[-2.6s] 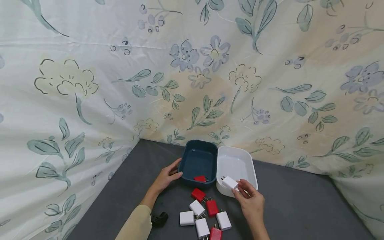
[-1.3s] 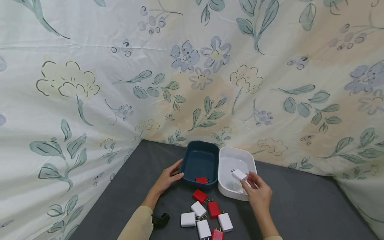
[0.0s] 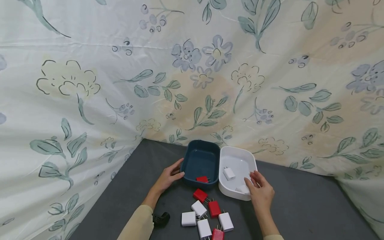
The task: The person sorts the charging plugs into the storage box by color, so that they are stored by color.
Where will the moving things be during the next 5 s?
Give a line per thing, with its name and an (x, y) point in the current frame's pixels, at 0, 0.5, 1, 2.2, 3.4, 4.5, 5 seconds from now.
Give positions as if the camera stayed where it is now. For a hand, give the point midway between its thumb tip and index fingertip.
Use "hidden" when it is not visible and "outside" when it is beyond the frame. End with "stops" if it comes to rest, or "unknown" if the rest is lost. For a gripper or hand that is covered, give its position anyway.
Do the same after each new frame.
right hand: (252, 175) (249, 177) (244, 182) (239, 186) (227, 192) (218, 202) (215, 204)

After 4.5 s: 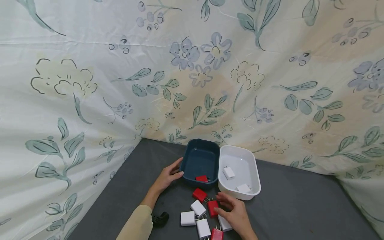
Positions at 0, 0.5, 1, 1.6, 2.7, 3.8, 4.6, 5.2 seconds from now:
red charging plug: (213, 208) (214, 208) (213, 208) (213, 208) (214, 206) (214, 202) (209, 196) (208, 186)
right hand: (217, 201) (215, 204) (214, 206) (214, 205) (215, 204) (215, 199) (211, 194) (210, 185)

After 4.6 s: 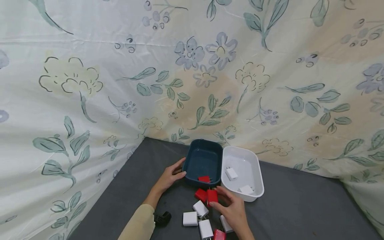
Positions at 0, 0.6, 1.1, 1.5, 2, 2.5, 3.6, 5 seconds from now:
red charging plug: (212, 197) (211, 187) (210, 182) (210, 176) (209, 173) (212, 169) (215, 163) (209, 167)
right hand: (214, 195) (213, 185) (211, 180) (212, 175) (212, 171) (215, 168) (218, 161) (222, 163)

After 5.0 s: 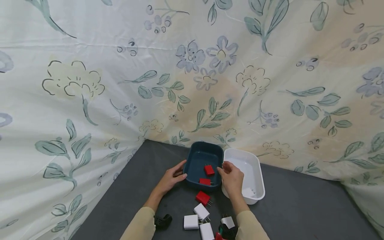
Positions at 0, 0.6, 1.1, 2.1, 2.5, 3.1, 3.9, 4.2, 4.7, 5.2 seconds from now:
right hand: (223, 165) (221, 168) (222, 173) (225, 185) (229, 191) (233, 200) (234, 212) (234, 214) (231, 221) (231, 223)

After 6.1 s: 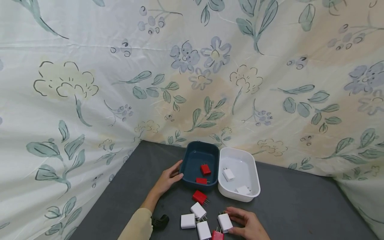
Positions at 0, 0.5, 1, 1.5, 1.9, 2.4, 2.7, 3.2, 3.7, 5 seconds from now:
white charging plug: (225, 222) (225, 218) (226, 208) (227, 199) (229, 194) (234, 187) (235, 184) (236, 181) (236, 179) (235, 174)
right hand: (228, 219) (229, 216) (230, 207) (230, 198) (233, 193) (237, 186) (239, 184) (240, 181) (240, 179) (239, 174)

